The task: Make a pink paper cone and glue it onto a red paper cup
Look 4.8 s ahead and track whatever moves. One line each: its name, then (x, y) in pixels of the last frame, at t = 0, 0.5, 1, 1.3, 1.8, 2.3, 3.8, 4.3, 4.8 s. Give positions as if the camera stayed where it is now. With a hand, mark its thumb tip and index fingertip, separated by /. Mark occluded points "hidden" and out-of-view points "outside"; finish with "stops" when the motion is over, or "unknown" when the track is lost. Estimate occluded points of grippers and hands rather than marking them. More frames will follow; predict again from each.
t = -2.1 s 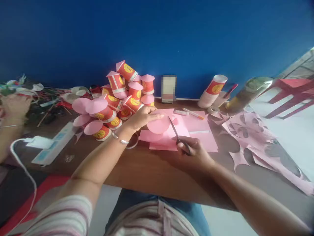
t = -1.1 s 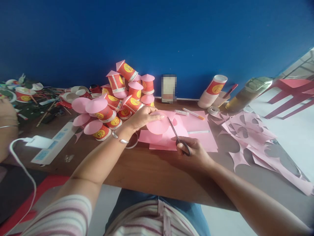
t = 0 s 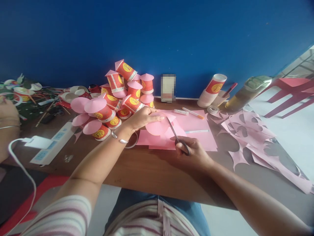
left hand: (165, 119)/(159, 122) (164, 119)/(157, 122) (164, 117)/(158, 120) (164, 119)/(160, 121) (164, 117)/(157, 120) (165, 117)/(159, 119) (162, 91)/(171, 83) (156, 102)/(152, 96) (163, 115)/(162, 114)
right hand: (175, 143)/(175, 149) (175, 143)/(178, 151) (175, 143)/(177, 150) (175, 143)/(175, 150) (175, 143)/(177, 150) (176, 143)/(172, 145) (176, 139)/(170, 140) stops

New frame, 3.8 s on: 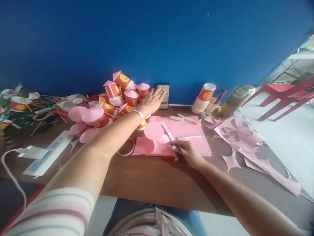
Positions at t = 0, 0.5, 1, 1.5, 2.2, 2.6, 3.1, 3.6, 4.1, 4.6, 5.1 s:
left hand: (157, 100)/(166, 92) (152, 110)/(148, 104) (158, 123)/(157, 121) (159, 123)/(157, 125) (162, 122)/(159, 124) (161, 122)/(159, 123) (162, 125)/(159, 125) (162, 123)/(159, 126) (161, 123)/(161, 125) (162, 126)/(161, 125) (161, 127)/(159, 129)

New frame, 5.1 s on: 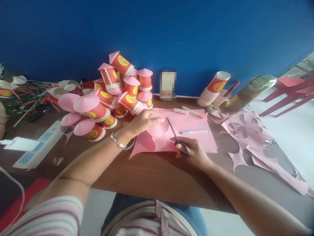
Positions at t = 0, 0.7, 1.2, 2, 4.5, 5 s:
scissors: (176, 138) (176, 139) (179, 136) (184, 133) (256, 125) (198, 123)
pink paper circle: (158, 125) (157, 125) (158, 124) hidden (164, 120) (166, 121)
pink paper sheet with cutouts: (168, 138) (168, 138) (169, 137) (169, 139) (236, 145) (237, 148)
left hand: (166, 120)/(162, 122) (166, 121)/(155, 125) (165, 119)/(160, 123) unknown
right hand: (176, 143)/(169, 142) (176, 144)/(169, 143) (177, 141)/(172, 140) (176, 135)/(183, 125) (251, 124)/(253, 121) (189, 123)/(194, 115)

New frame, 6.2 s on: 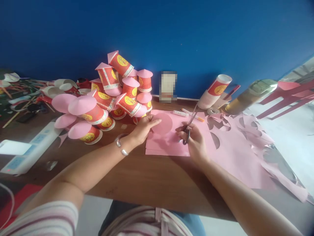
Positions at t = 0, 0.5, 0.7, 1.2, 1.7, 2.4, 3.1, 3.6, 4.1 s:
scissors: (188, 128) (183, 128) (183, 128) (183, 128) (177, 130) (173, 133) stops
pink paper circle: (162, 123) (168, 130) (167, 130) (165, 127) (157, 115) (159, 117) stops
left hand: (164, 120)/(160, 123) (169, 130)/(167, 131) (169, 130)/(166, 130) (166, 126)/(164, 128) (158, 114)/(157, 117) (161, 117)/(160, 119) stops
right hand: (179, 132)/(181, 124) (174, 135)/(178, 128) (173, 135)/(178, 129) (174, 133)/(179, 127) (173, 137)/(174, 131) (173, 140)/(170, 135) stops

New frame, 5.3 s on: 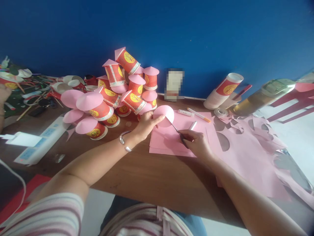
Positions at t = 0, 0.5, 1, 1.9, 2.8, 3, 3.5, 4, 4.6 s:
scissors: (179, 132) (179, 133) (186, 129) (206, 140) (201, 145) stops
pink paper circle: (163, 116) (162, 114) (167, 115) (160, 129) (165, 137) (164, 139) stops
left hand: (167, 116)/(164, 118) (164, 114)/(162, 114) (166, 113)/(163, 117) (159, 130)/(157, 128) (161, 134)/(160, 125) (160, 135)/(159, 129) (161, 133)/(163, 128) (163, 124)/(166, 121) (161, 124)/(163, 119)
right hand: (179, 138)/(176, 134) (182, 139)/(177, 133) (188, 132)/(187, 127) (215, 141)/(206, 136) (203, 130)/(196, 130) (196, 123)/(192, 125) (199, 119)/(196, 121) (192, 115)/(189, 113) (186, 117)/(184, 116)

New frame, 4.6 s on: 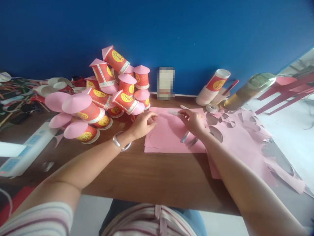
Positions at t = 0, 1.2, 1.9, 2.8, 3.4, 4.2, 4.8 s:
white glue tube: (176, 113) (168, 123) (167, 122) (167, 122) (168, 121) stops
left hand: (155, 123)/(157, 118) (162, 123)/(158, 127) (162, 123)/(159, 125) (162, 125)/(159, 121) (158, 125)/(159, 119) (159, 132)/(161, 126) (158, 127)/(157, 126)
right hand: (180, 115)/(177, 114) (170, 126)/(168, 123) (170, 123)/(168, 122) (170, 124)/(168, 121) (174, 122)/(171, 120) stops

